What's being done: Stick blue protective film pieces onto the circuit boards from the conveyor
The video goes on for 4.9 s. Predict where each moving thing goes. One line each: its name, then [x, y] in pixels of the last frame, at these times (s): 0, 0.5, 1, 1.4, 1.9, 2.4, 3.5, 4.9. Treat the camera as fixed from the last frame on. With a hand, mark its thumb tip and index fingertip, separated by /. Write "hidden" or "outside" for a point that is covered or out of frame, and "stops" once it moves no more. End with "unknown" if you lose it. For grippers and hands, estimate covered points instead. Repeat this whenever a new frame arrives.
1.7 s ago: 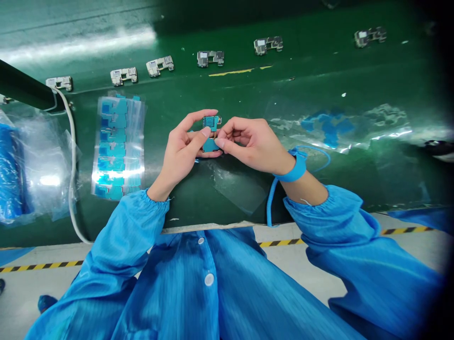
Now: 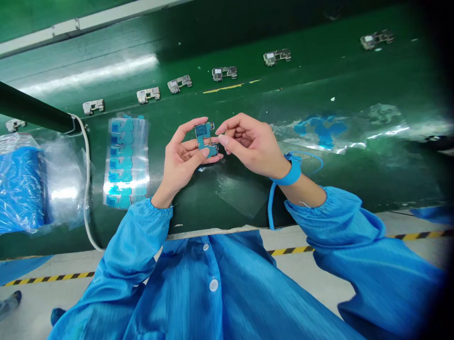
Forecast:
small circuit board: [206, 140] [207, 145] [206, 149] [205, 150] [206, 148] [206, 148] [195, 139] [190, 64]
blue protective film piece: [205, 140] [207, 146] [206, 150] [205, 150] [206, 150] [205, 150] [196, 140] [191, 65]
small circuit board: [148, 94] [148, 94] [148, 94] [148, 94] [148, 94] [148, 94] [148, 94] [157, 127]
left hand: [215, 150]/[206, 120] [211, 142]/[207, 125] [218, 144]/[207, 137] [216, 141]/[208, 139] [202, 134]/[207, 136] [197, 138]/[209, 132] [192, 129]/[193, 126] [163, 118]/[175, 116]
right hand: [214, 142]/[220, 137] [209, 149]/[215, 146] [211, 151]/[214, 152] [211, 152]/[214, 151] [208, 152]/[212, 150] [208, 152]/[212, 149] [198, 147]/[206, 152] [202, 162]/[192, 150]

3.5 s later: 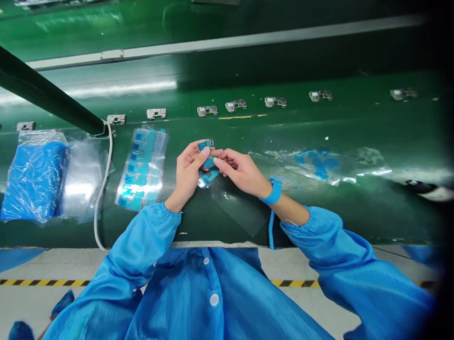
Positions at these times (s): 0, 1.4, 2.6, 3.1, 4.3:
small circuit board: [207, 154] [210, 92] stops
blue protective film piece: [207, 155] [210, 93] stops
small circuit board: [207, 111] [183, 140] [204, 144] [197, 140] [206, 151]
blue protective film piece: [211, 176] [209, 174] hidden [212, 159] [226, 153]
left hand: [211, 147]/[210, 144] [185, 133]/[195, 133] [205, 153]/[213, 135] [203, 142]/[204, 138] [206, 145]/[212, 138]
right hand: [214, 162]/[218, 168] [212, 176]/[203, 164] [213, 163]/[214, 166] [213, 165]/[218, 165] [231, 157]/[236, 161]

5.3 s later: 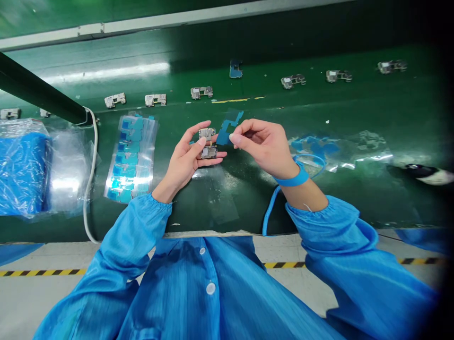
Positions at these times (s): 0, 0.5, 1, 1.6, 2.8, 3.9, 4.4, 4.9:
blue protective film piece: [228, 129] [228, 130] [210, 149] stops
left hand: [210, 137]/[209, 124] [216, 150]/[211, 127] [200, 132]/[216, 130] [203, 132]/[217, 128] stops
right hand: [229, 140]/[234, 142] [228, 143]/[233, 142] [212, 158]/[223, 159] stops

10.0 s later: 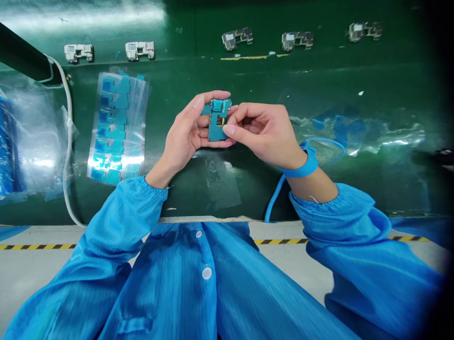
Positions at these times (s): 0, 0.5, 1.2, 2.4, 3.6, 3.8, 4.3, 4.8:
blue protective film piece: [219, 121] [217, 121] [218, 121] [218, 120] [219, 121] [219, 121] [219, 121] [223, 113]
left hand: [208, 93]/[230, 93] [209, 93]/[229, 95] [208, 94]/[229, 94] [207, 92]/[228, 96] [210, 92]/[230, 93] [209, 91]/[230, 95] [222, 118]/[228, 95] [232, 125]/[226, 92]

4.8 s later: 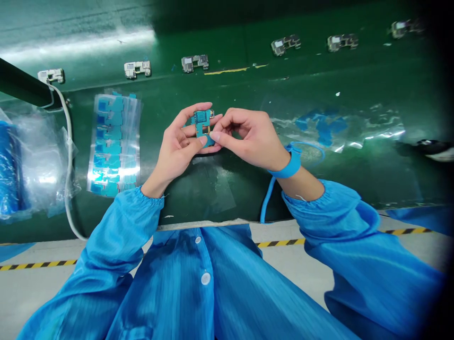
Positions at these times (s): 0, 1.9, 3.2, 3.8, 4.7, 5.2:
small circuit board: [204, 127] outside stops
blue protective film piece: [203, 127] outside stops
small circuit board: [138, 68] hidden [173, 125] outside [180, 120] [184, 122]
blue protective film piece: [193, 120] [193, 120] [191, 114] [194, 112] [199, 109] [203, 115]
clear plastic backing sheet: [215, 184] [215, 184] [204, 168] [12, 198] [7, 173] [7, 173]
left hand: [215, 136]/[209, 106] [173, 104]/[171, 94] [202, 131]/[192, 134] outside [206, 118]/[191, 113] [205, 123]/[194, 113]

